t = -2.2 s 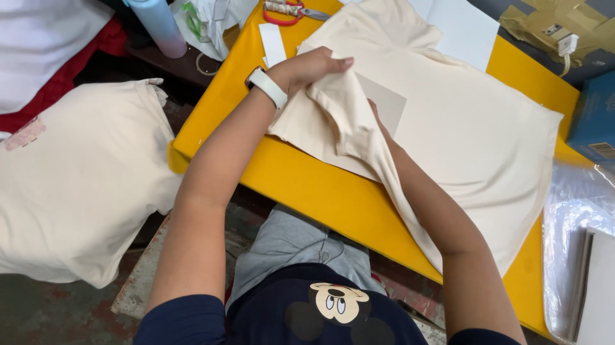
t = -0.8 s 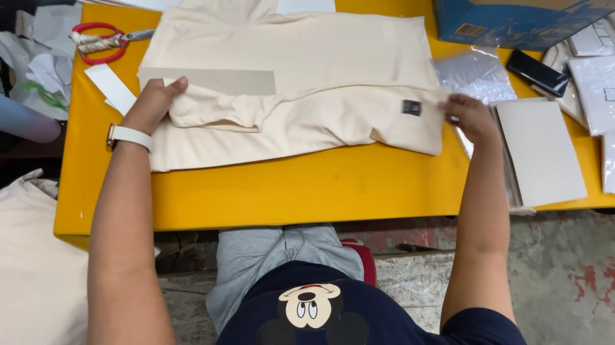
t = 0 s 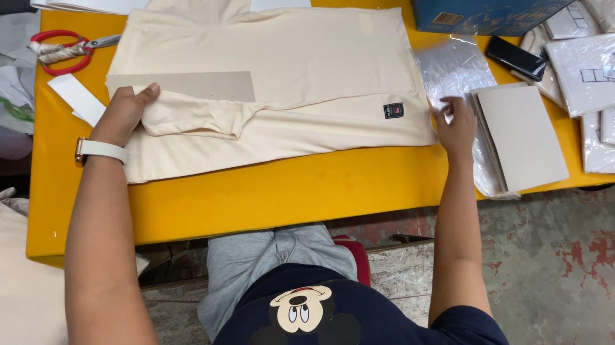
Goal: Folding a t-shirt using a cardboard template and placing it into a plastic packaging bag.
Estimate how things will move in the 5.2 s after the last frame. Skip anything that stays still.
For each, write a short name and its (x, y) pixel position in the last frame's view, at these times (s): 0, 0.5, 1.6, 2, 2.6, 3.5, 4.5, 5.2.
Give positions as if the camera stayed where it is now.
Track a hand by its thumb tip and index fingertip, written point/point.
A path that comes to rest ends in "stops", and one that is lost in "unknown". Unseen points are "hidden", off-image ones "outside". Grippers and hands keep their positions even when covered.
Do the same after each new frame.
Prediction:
cream t-shirt: (271, 91) (272, 84) (280, 92) (276, 96) (268, 103) (272, 102) (273, 82) (278, 114)
left hand: (158, 83)/(147, 102) (157, 82)/(143, 99) (168, 92)/(168, 103) (168, 97)/(165, 106) (128, 182)/(85, 165) (109, 181)/(68, 173) (175, 124)/(147, 93) (168, 115)/(159, 95)
right hand: (431, 108)/(439, 102) (427, 100)/(441, 92) (191, 116)/(184, 109) (170, 120)/(168, 119) (175, 126)/(152, 129) (175, 126)/(153, 129) outside (172, 184)/(187, 169)

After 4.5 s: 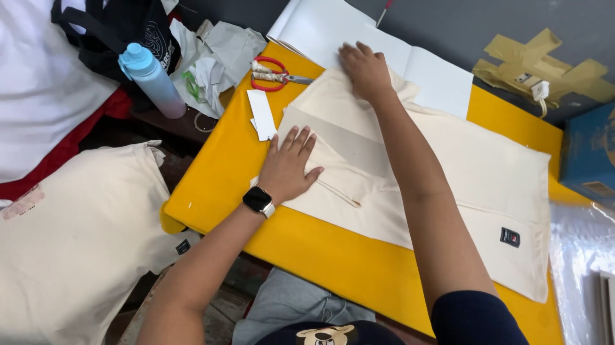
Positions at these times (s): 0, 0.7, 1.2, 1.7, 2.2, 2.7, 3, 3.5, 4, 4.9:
cream t-shirt: (413, 172) (409, 204) (409, 206) (394, 197) (390, 197) (402, 197) (401, 195) (395, 199) (389, 198) (389, 195)
left hand: (321, 168)/(314, 135) (313, 155)/(313, 136) (315, 135)/(310, 112) (339, 168)/(331, 134) (323, 161)/(329, 141) (317, 158)/(329, 150) (317, 148)/(326, 129) (324, 167)/(328, 144) (314, 162)/(314, 139) (313, 162)/(316, 141)
right hand: (361, 73)/(348, 55) (299, 218)/(314, 212) (293, 226)/(307, 217) (497, 167)/(489, 149) (543, 271)/(544, 258) (381, 206)/(374, 200) (385, 161)/(392, 142) (487, 235)/(487, 218) (542, 262)/(540, 252) (563, 237)/(559, 232)

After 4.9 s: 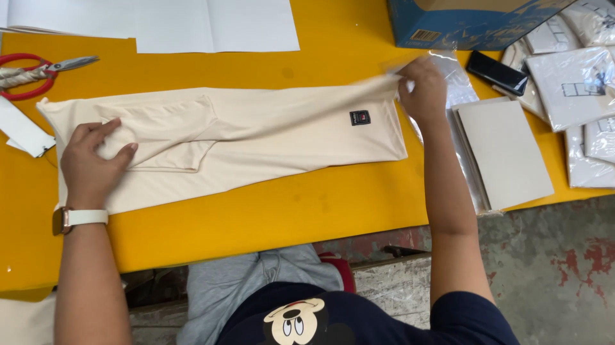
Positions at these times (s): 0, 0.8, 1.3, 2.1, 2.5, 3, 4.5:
left hand: (132, 147)/(120, 123) (124, 140)/(119, 121) (125, 143)/(118, 122) (129, 146)/(117, 123) (123, 142)/(112, 114) (197, 130)/(187, 107) (165, 146)/(140, 120)
right hand: (401, 96)/(396, 94) (384, 81)/(390, 85) (371, 114)/(372, 93) (293, 124)/(294, 110) (390, 133)/(383, 119) (323, 112)/(313, 101) (349, 102)/(343, 82)

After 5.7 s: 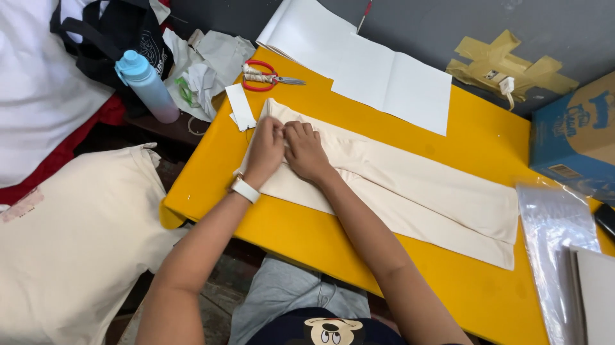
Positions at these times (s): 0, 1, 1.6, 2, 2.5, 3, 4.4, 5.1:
left hand: (278, 136)/(280, 126) (274, 108)/(271, 102) (269, 90)/(272, 97) (271, 106)/(274, 101) (273, 104)/(272, 99) (279, 108)/(276, 103) (274, 92)/(265, 101) (283, 103)/(285, 88)
right hand: (282, 144)/(283, 139) (278, 147)/(271, 136) (277, 150)/(267, 136) (278, 150)/(268, 137) (275, 158)/(280, 146) (279, 154)/(277, 151) (281, 150)/(275, 147) (278, 155)/(274, 152)

